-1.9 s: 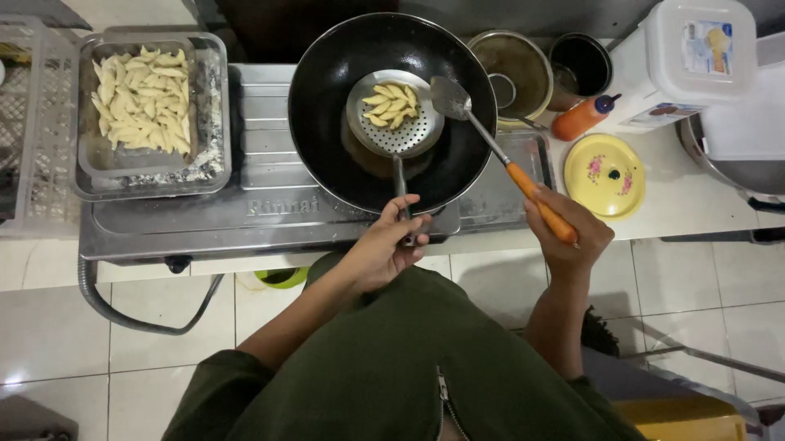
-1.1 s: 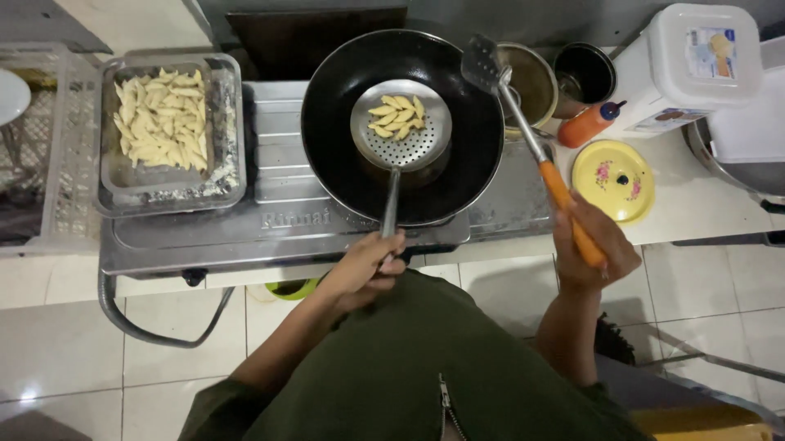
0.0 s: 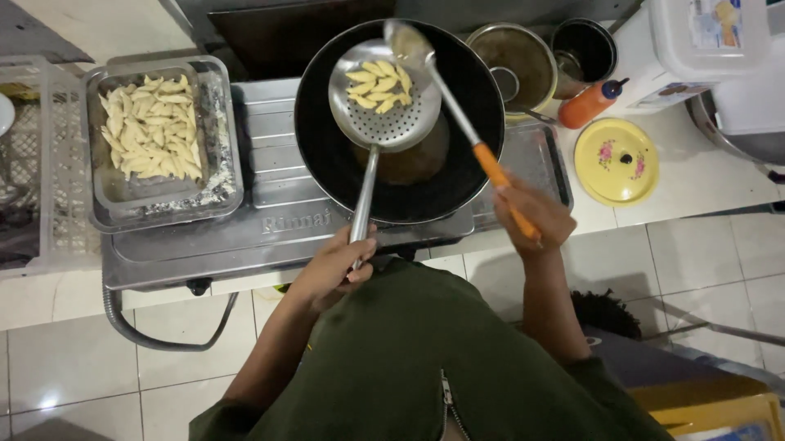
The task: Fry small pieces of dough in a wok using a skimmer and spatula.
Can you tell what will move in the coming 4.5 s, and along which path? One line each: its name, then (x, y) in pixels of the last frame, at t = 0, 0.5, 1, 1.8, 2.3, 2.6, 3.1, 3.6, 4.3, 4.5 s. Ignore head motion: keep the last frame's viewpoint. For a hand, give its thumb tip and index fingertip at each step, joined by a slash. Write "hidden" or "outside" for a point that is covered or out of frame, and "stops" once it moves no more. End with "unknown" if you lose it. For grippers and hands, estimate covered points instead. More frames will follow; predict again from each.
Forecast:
metal skimmer: (378, 131) (368, 129) (361, 124) (405, 128) (489, 109) (510, 107) (642, 53) (661, 69) (613, 81) (618, 76)
metal spatula with orange handle: (469, 132) (469, 152) (482, 145) (529, 120) (603, 111) (650, 99) (775, 62) (749, 72) (671, 87) (667, 87)
bunch of golden fried dough pieces: (379, 86) (357, 111) (358, 107) (386, 105) (435, 88) (447, 92) (537, 35) (580, 65) (556, 74) (560, 70)
left hand: (370, 244)/(374, 231) (361, 244)/(367, 226) (342, 248)/(353, 231) (379, 247)/(377, 254) (447, 230)/(450, 221) (470, 225)/(471, 215) (564, 199)/(556, 199) (604, 161)/(593, 171) (565, 154)/(558, 166) (565, 151)/(556, 161)
right hand: (496, 191)/(503, 186) (519, 207)/(522, 201) (529, 217)/(538, 213) (533, 205)/(542, 206) (576, 187)/(582, 179) (606, 173)/(614, 165) (683, 144)/(695, 138) (685, 132)/(683, 119) (641, 136)/(644, 139) (637, 136)/(637, 140)

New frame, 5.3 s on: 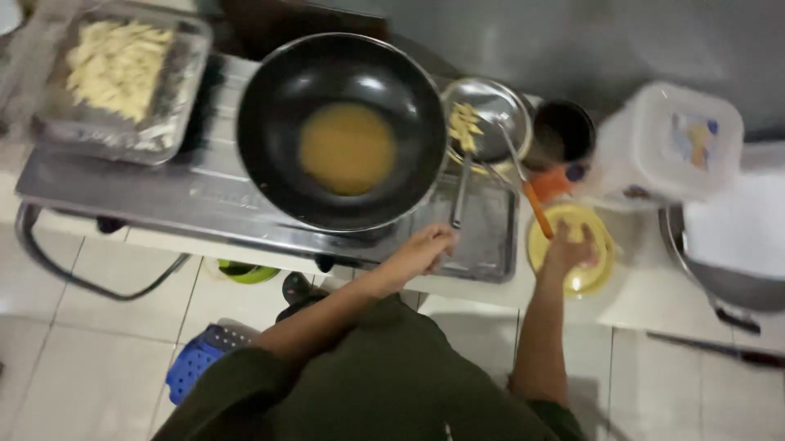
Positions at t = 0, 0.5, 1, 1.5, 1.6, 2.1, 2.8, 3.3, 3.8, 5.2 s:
handful of pale dough pieces: hidden hidden hidden hidden hidden hidden hidden (155, 154) (153, 137) (142, 147)
left hand: (454, 235)/(454, 241) (238, 148)/(235, 139) (116, 135)/(110, 117) (144, 119)/(129, 88) (148, 122)/(133, 87) (147, 92)/(129, 72) (89, 64)/(79, 46) (140, 150)/(157, 140) (118, 124)/(144, 117) (114, 135)/(136, 128)
right hand: (564, 219)/(585, 223) (400, 127)/(400, 110) (174, 99)/(174, 91) (176, 130)/(157, 97) (172, 120)/(157, 92) (182, 124)/(165, 111) (174, 108)/(158, 89) (203, 75)/(191, 53) (128, 112)/(133, 109) (184, 120)/(182, 109)

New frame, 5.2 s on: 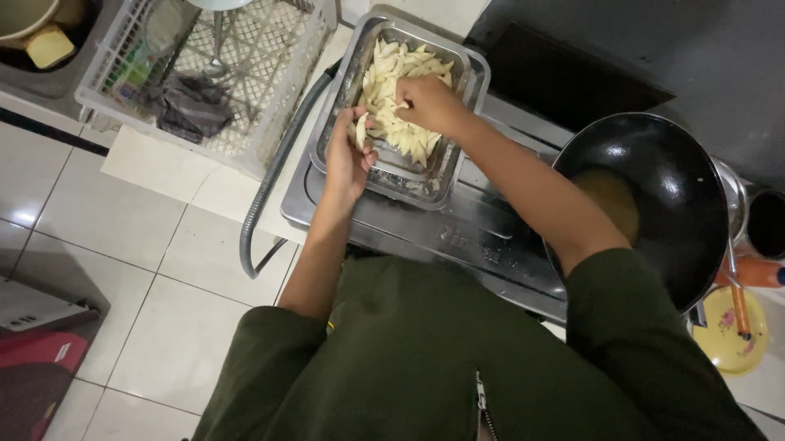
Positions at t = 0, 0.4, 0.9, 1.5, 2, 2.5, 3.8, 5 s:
handful of pale dough pieces: (362, 130) (357, 130) (347, 132) (354, 111) (360, 115) (347, 122) (629, 189) (723, 177)
left hand: (347, 112)/(362, 109) (343, 114)/(359, 111) (333, 111)/(354, 106) (344, 101)/(356, 93) (362, 107)/(368, 97) (343, 113)/(349, 103) (511, 160)/(525, 150) (633, 146)/(624, 152)
right hand: (398, 112)/(401, 102) (395, 102)/(393, 95) (403, 82)/(399, 72) (367, 76)/(366, 66) (384, 85)/(408, 76) (383, 91)/(395, 83) (593, 220)/(591, 220) (641, 191)/(646, 184)

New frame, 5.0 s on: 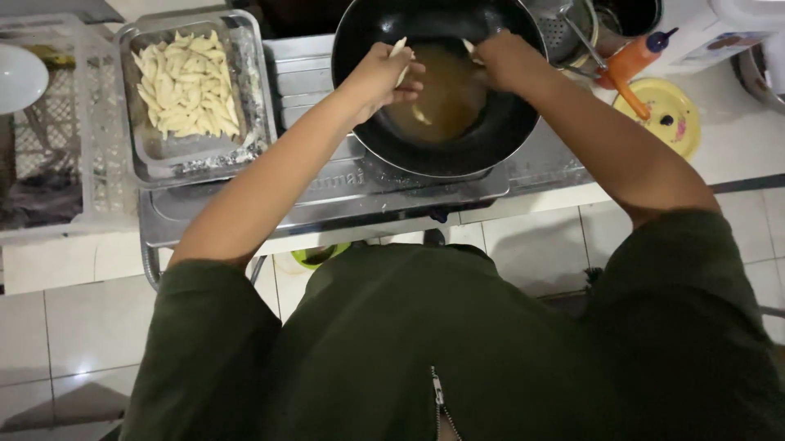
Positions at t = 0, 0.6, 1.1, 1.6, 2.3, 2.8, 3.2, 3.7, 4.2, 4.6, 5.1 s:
handful of pale dough pieces: (400, 59) (404, 49) (424, 60) (398, 71) (405, 125) stops
left hand: (409, 50)/(414, 57) (409, 37)/(414, 38) (431, 45)/(436, 49) (402, 79)/(392, 64) (372, 64)/(361, 50) (195, 112)/(176, 101) (202, 154)/(194, 139) (219, 161)/(214, 148) (197, 158)/(178, 135) (191, 153)/(168, 133) (197, 160)/(179, 142)
right hand: (477, 73)/(479, 63) (447, 55)/(446, 52) (441, 66)/(443, 59) (481, 81)/(484, 66) (454, 69)/(451, 51) (363, 93)/(343, 66) (237, 133)/(214, 133) (244, 140)/(238, 140) (217, 137)/(209, 129) (201, 143)/(183, 121) (201, 138)/(186, 122)

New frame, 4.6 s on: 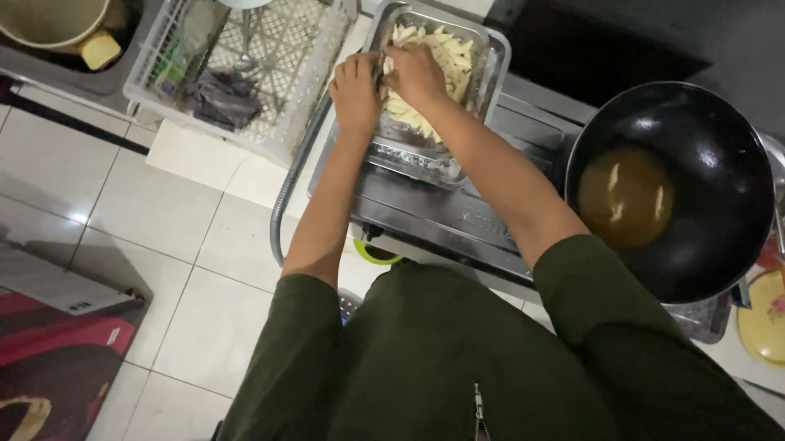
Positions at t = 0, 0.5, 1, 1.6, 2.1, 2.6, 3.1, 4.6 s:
metal skimmer: (778, 174) (778, 174) (778, 174) (778, 174) (778, 174) (778, 174) (778, 174) outside
metal spatula with orange handle: (781, 243) (781, 243) (781, 243) (781, 243) (781, 243) (781, 243) (783, 288) outside
bunch of golden fried dough pieces: hidden hidden hidden hidden hidden hidden (777, 238) outside
pale dough piece: (389, 65) hidden hidden (630, 262) (632, 234) stops
pale dough piece: hidden hidden hidden (380, 64) (462, 119) (546, 175) (634, 233) (634, 233)
left hand: (376, 82)/(373, 54) (384, 94)/(382, 69) (385, 89)/(377, 78) (380, 56)/(373, 51) (599, 220)/(602, 212) (675, 302)/(694, 287) (719, 438)/(711, 432) outside
right hand: (389, 79)/(388, 50) (390, 74)/(389, 52) (449, 58)/(454, 39) (650, 283)/(642, 270) (672, 279)/(682, 258) outside outside outside

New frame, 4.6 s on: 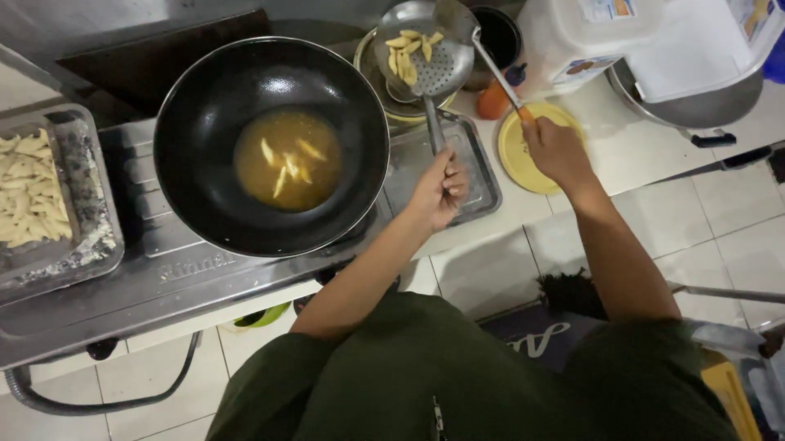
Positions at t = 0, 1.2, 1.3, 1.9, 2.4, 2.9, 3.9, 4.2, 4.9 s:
metal skimmer: (427, 77) (427, 98) (428, 96) (417, 98) (411, 99) (415, 94) stops
metal spatula with orange handle: (502, 81) (470, 128) (462, 126) (476, 112) (476, 107) (470, 107) (462, 124) (459, 132) (478, 106)
bunch of golden fried dough pieces: (410, 54) (412, 80) (401, 87) (399, 89) (392, 86) (399, 85) stops
left hand: (448, 149)/(452, 160) (452, 150)/(447, 169) (451, 152)/(447, 168) (449, 155)/(445, 171) (445, 153)/(441, 169) (450, 160)/(444, 180) (452, 159)/(448, 175) (452, 157)/(449, 175) (452, 163)/(449, 182)
right hand: (525, 123)/(532, 134) (497, 161)/(495, 175) (486, 158)/(485, 177) (497, 150)/(500, 164) (498, 147)/(500, 166) (489, 142)/(491, 168) (482, 152)/(483, 174) (482, 161)/(486, 181) (494, 150)/(491, 169)

